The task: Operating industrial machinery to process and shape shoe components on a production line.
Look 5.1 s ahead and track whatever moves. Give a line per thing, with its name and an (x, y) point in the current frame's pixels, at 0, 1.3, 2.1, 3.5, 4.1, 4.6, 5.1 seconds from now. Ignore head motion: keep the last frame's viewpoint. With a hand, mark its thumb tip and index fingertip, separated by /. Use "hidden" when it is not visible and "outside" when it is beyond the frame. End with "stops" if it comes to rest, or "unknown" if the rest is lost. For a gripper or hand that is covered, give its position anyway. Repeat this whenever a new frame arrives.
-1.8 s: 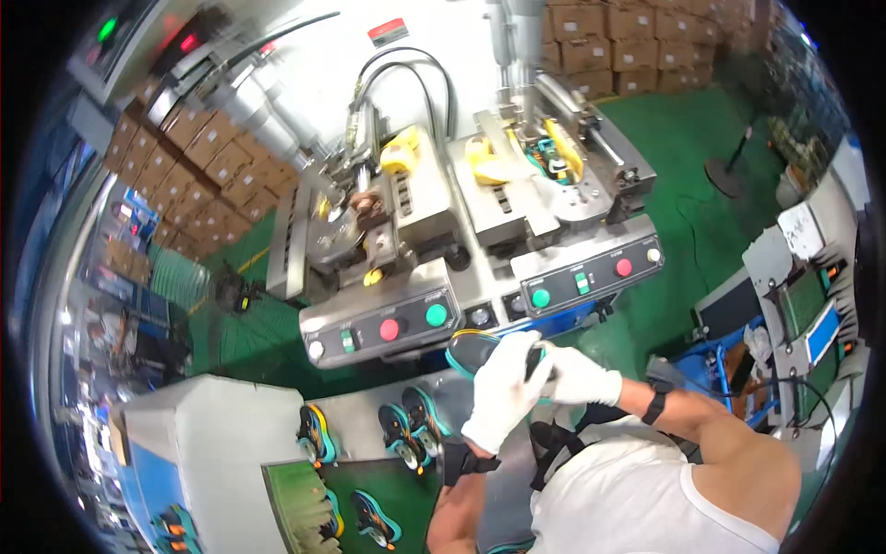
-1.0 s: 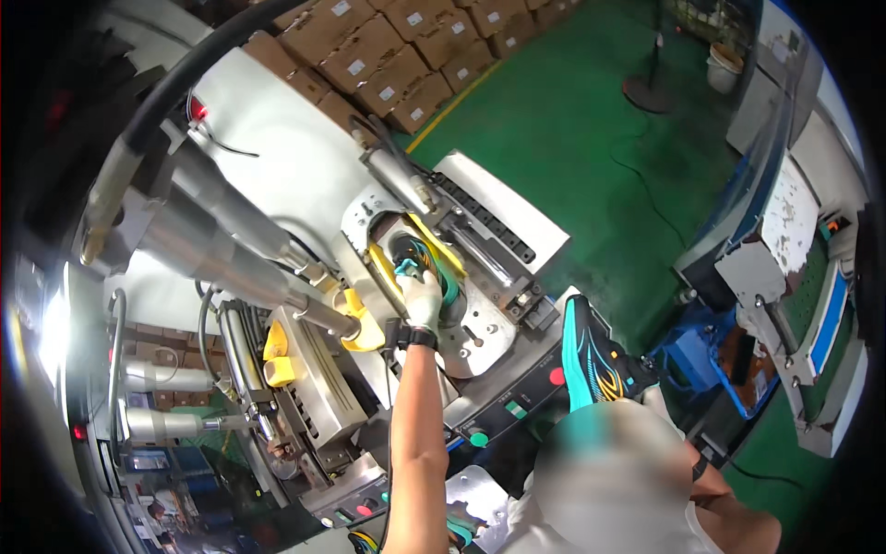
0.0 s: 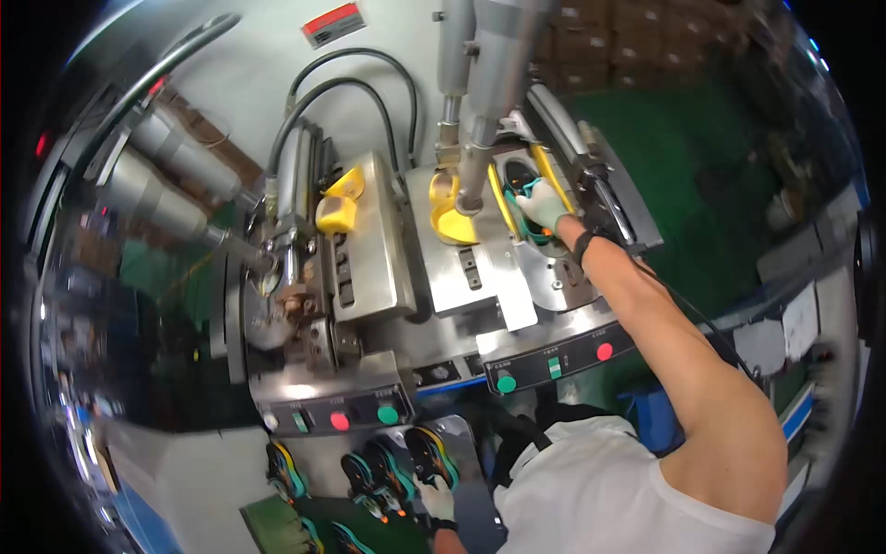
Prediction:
black and teal sneaker: (526, 198) (538, 154) stops
black and teal sneaker: (431, 458) (406, 479) (791, 490) hidden (732, 553) hidden hidden
black and teal sneaker: (390, 468) (385, 474) (768, 453) hidden (752, 495) hidden hidden
black and teal sneaker: (352, 540) (352, 540) (352, 540) (352, 540) (384, 540) (368, 468) (415, 318)
left hand: (437, 476)/(415, 473) (408, 476)/(387, 467) (721, 450)/(731, 425) (316, 532)/(315, 533) (377, 546)/(374, 542) (344, 468)/(328, 449) (300, 385)/(276, 365)
right hand: (515, 200)/(531, 195) (426, 467)/(434, 454) (746, 476)/(750, 468) (590, 428)/(594, 418) (444, 481)/(450, 460) (411, 478)/(410, 466) (465, 354)/(422, 324)

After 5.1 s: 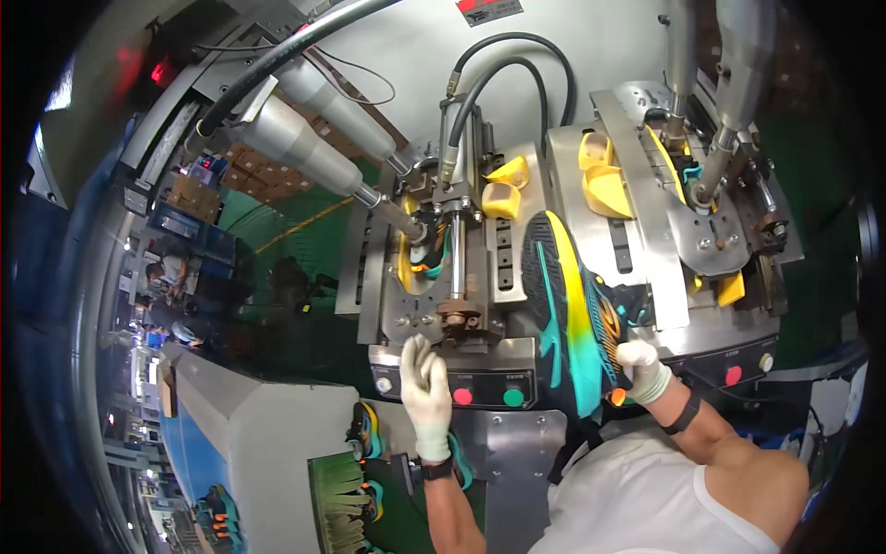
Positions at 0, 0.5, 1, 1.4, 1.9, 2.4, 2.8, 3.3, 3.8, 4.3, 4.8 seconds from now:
black and teal sneaker: (574, 316) (611, 354) (586, 329) (425, 273) (462, 236) (430, 256) stops
black and teal sneaker: (428, 245) (439, 249) (434, 260) (425, 417) (481, 445) (467, 432) (469, 432) (468, 445) stops
left hand: (434, 362)/(411, 339) (436, 262)/(412, 253) (411, 271)/(417, 271) (409, 451)/(398, 438) (496, 471)/(472, 468) (476, 439)/(462, 451) (480, 436)/(443, 432) (213, 206)/(195, 187) (183, 155)/(177, 138) (173, 152)/(165, 136) (162, 174)/(154, 160)
right hand: (616, 357)/(577, 322) (631, 390)/(605, 343) (595, 359)/(586, 313) (421, 264)/(426, 253) (449, 243)/(468, 224) (362, 211)/(376, 160) (286, 196)/(299, 167) (293, 203)/(303, 177) (281, 208)/(293, 181) (277, 209)/(287, 179) (271, 206)/(284, 174)

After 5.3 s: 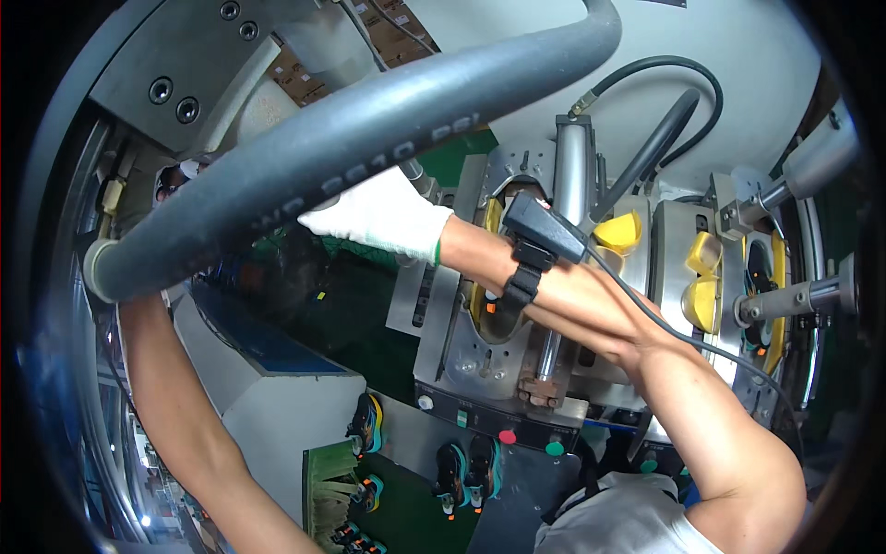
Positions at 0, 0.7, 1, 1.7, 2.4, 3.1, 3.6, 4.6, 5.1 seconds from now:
black and teal sneaker: (757, 298) (757, 298) (757, 298) (757, 298) hidden hidden hidden (721, 295) (723, 391)
black and teal sneaker: (483, 471) (483, 471) (483, 471) (479, 449) stops
black and teal sneaker: hidden hidden outside outside outside outside outside hidden (803, 450)
left hand: (143, 162)/(131, 141) (265, 258)/(217, 214) (462, 522)/(448, 514) (468, 484)/(447, 470) (448, 525)/(445, 519) outside (474, 537)/(469, 531) (733, 297)/(715, 275) (689, 402)/(689, 390)
right hand: (305, 222)/(323, 175) (330, 209)/(357, 158) (478, 435)/(464, 391) (472, 472)/(489, 448) (540, 495)/(534, 478) (579, 489)/(586, 467) (495, 546)/(492, 522) (741, 518)/(755, 482) (772, 436)/(778, 411)

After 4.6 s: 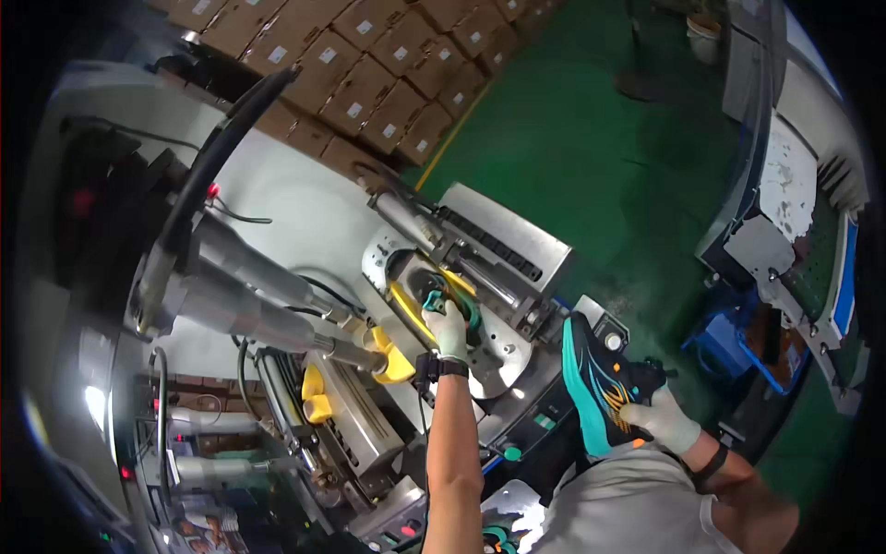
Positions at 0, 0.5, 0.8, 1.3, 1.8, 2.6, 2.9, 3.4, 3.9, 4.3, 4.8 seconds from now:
black and teal sneaker: (451, 301) (444, 383) (482, 502) (508, 521) (501, 512) (496, 511) (505, 525) (643, 455) hidden hidden (843, 236)
black and teal sneaker: (468, 533) (468, 533) (468, 533) (468, 533) (468, 533) (466, 525) (504, 530) (605, 470) (853, 281) (842, 212) hidden
black and teal sneaker: (606, 386) (473, 360) (441, 290) (447, 300) (425, 316) (411, 285) stops
left hand: (448, 297)/(430, 301) (437, 412)/(439, 402) (480, 527)/(476, 519) (532, 524)/(513, 529) (528, 514)/(511, 522) (496, 525)/(476, 535) (533, 526)/(510, 526) (610, 489)/(600, 476) (813, 306)/(809, 270) (827, 242)/(818, 207) (545, 512)/(540, 507)
right hand: (619, 414)/(610, 364) (519, 351)/(514, 325) (449, 293)/(458, 268) (450, 284)/(462, 272) (449, 329)/(442, 304) (516, 529)/(512, 509) (515, 525)/(524, 508) (651, 470)/(651, 459) unknown

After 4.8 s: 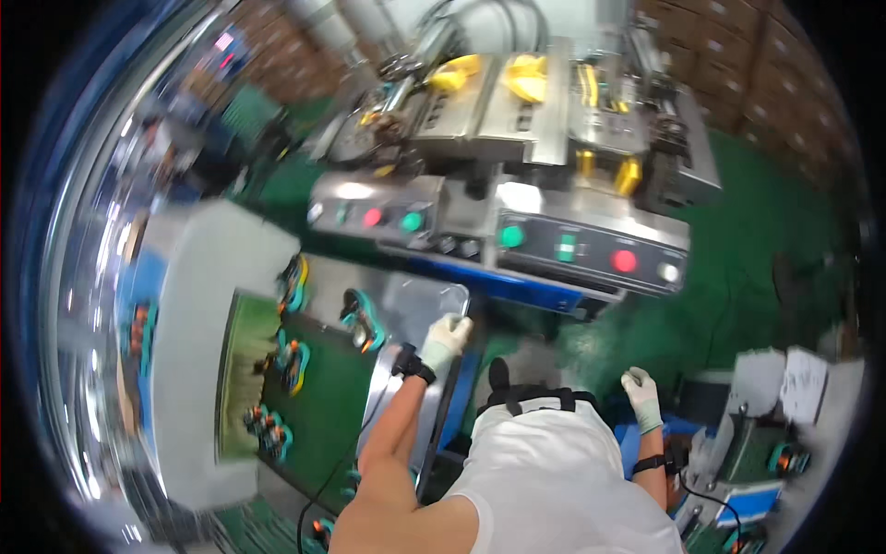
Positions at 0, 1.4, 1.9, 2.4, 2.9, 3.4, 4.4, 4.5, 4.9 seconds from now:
black and teal sneaker: (374, 107) (374, 107) (374, 107) (393, 114) (328, 156) (356, 369) (384, 387) stops
left hand: (457, 334)/(454, 327) (332, 359)/(326, 352) (323, 153)/(319, 135) (400, 118)/(383, 112) (320, 167)/(306, 163) (351, 373)/(342, 388) (400, 390)/(384, 405) (399, 390)/(383, 405) (402, 384)/(382, 395)
right hand: (618, 373)/(625, 364) (360, 365)/(363, 340) (385, 234)/(384, 228) (489, 195)/(477, 177) (410, 131)/(417, 127) (410, 116)/(421, 110) (408, 272)/(394, 233) (394, 274)/(384, 235) (359, 311)/(358, 295)

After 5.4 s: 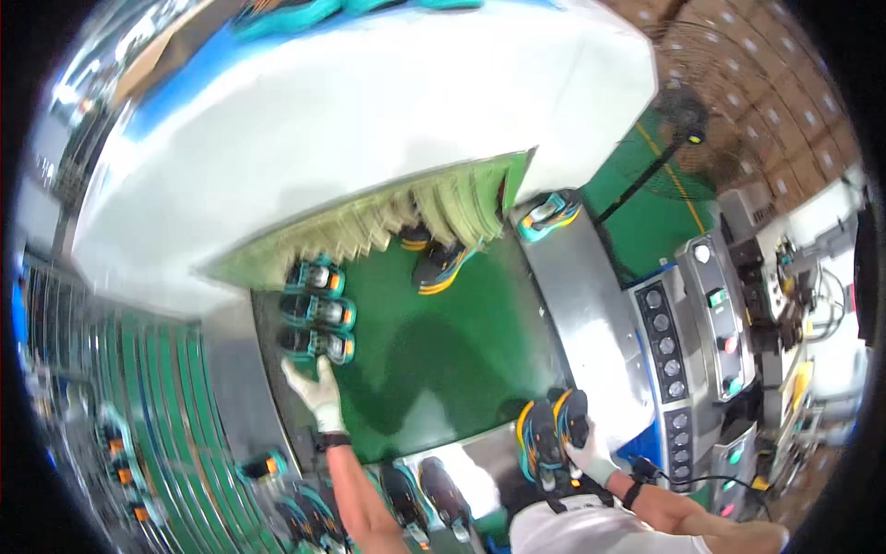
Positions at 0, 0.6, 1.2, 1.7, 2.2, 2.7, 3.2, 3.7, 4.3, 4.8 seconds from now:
black and teal sneaker: (572, 422) (569, 432) (584, 450) (584, 450) (584, 450) (584, 450) (584, 450) (584, 450) (565, 421) (623, 424)
black and teal sneaker: (792, 430) (792, 430) (792, 430) (792, 430) (768, 415) (749, 449) (604, 429) (601, 430) (609, 418) (673, 457)
black and teal sneaker: (316, 345) (427, 375) (765, 464) (748, 529) (744, 536) (779, 431) (760, 421) (787, 436) (787, 436) hidden
left hand: (320, 361)/(281, 360) (408, 363)/(402, 361) (757, 498)/(778, 485) (778, 445)/(783, 432) (765, 411)/(768, 399) (717, 441)/(710, 437) (573, 450)/(553, 429) (577, 448)/(558, 432) (574, 455)/(555, 428) (619, 457)/(613, 437)
right hand: (565, 446)/(587, 417) (557, 452)/(585, 417) (722, 492)/(724, 478) (735, 538)/(735, 519) (728, 546)/(723, 538) (774, 428)/(770, 430) (755, 417)/(753, 425) (748, 437)/(766, 427) (590, 441)/(614, 415) (660, 459)/(656, 454)

